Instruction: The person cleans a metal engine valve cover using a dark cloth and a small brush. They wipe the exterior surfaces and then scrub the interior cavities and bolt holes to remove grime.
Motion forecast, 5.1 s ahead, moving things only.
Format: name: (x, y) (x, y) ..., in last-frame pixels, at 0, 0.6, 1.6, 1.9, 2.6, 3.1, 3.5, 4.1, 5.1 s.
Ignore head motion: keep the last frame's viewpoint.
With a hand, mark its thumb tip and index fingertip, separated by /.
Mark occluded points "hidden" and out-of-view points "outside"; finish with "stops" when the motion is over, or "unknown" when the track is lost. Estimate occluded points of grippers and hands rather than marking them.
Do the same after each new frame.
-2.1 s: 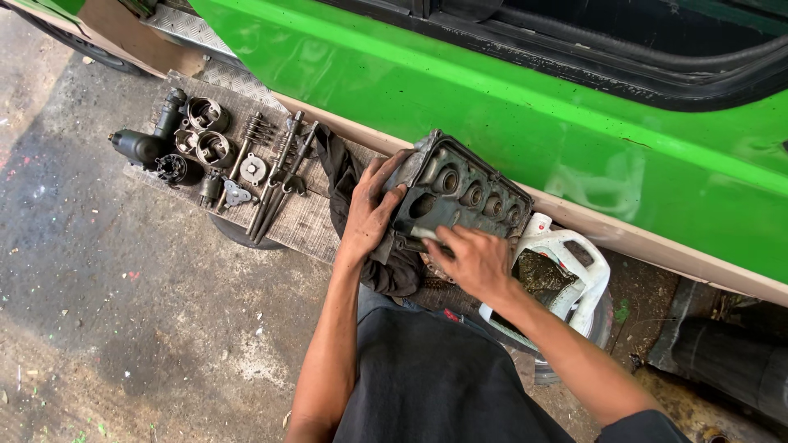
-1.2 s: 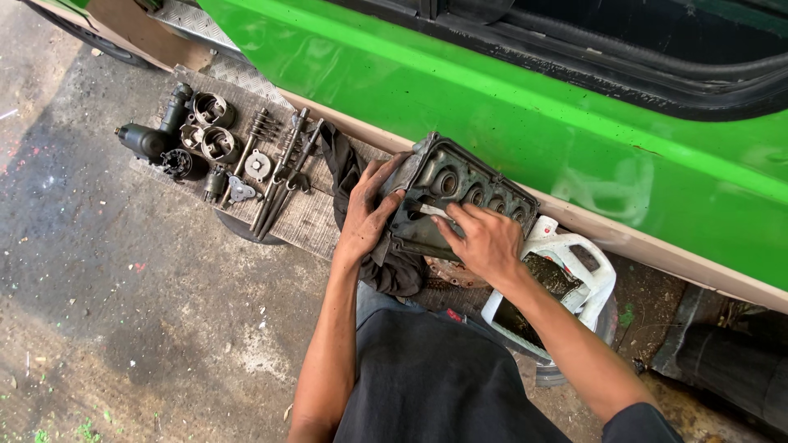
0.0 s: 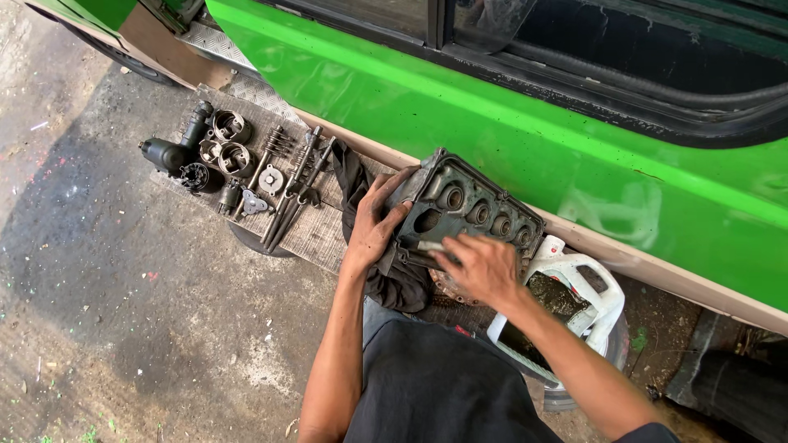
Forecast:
small pale-handled brush: (431, 247) (433, 218) (428, 232) (435, 217) (427, 228) (425, 236) (428, 225) (428, 242) (423, 234)

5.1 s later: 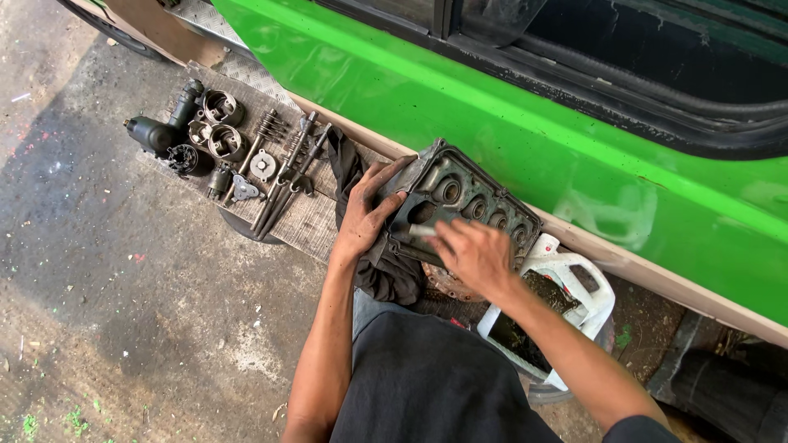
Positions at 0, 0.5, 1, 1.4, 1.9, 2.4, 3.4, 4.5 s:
small pale-handled brush: (422, 231) (418, 237) (437, 210) (420, 228) (421, 219) (420, 212) (429, 225) (430, 224)
left hand: (404, 196)/(405, 158) (400, 195)/(401, 160) (402, 197)/(402, 161) (385, 186)/(404, 161) (377, 183)/(400, 160) (378, 182)/(403, 158) (388, 180)/(409, 154) (391, 179)/(405, 153)
right hand: (429, 235)/(436, 230) (424, 240)/(429, 229) (441, 220)/(447, 213) (405, 237)/(411, 217) (405, 231)/(415, 207) (403, 230)/(410, 207) (435, 232)/(443, 224) (432, 228)/(443, 230)

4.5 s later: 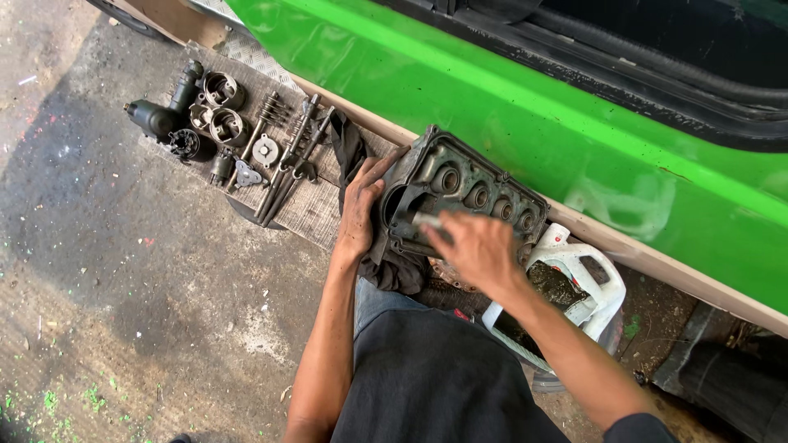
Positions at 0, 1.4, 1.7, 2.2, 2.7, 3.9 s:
dark metal valve cover: (459, 204) (442, 213) (443, 216) (444, 216) (441, 213) (464, 214)
small pale-handled brush: (427, 220) (414, 241) (407, 236) (426, 246) (433, 242) (435, 239)
left hand: (379, 181)/(396, 149) (395, 201)/(396, 159) (395, 202)/(398, 161) (399, 203)/(400, 160) (397, 201)/(399, 157) (426, 207)/(425, 160)
right hand: (430, 225)/(442, 226) (414, 245)/(433, 238) (414, 244)/(429, 230) (423, 250)/(440, 236) (438, 247)/(456, 240) (444, 247)/(460, 249)

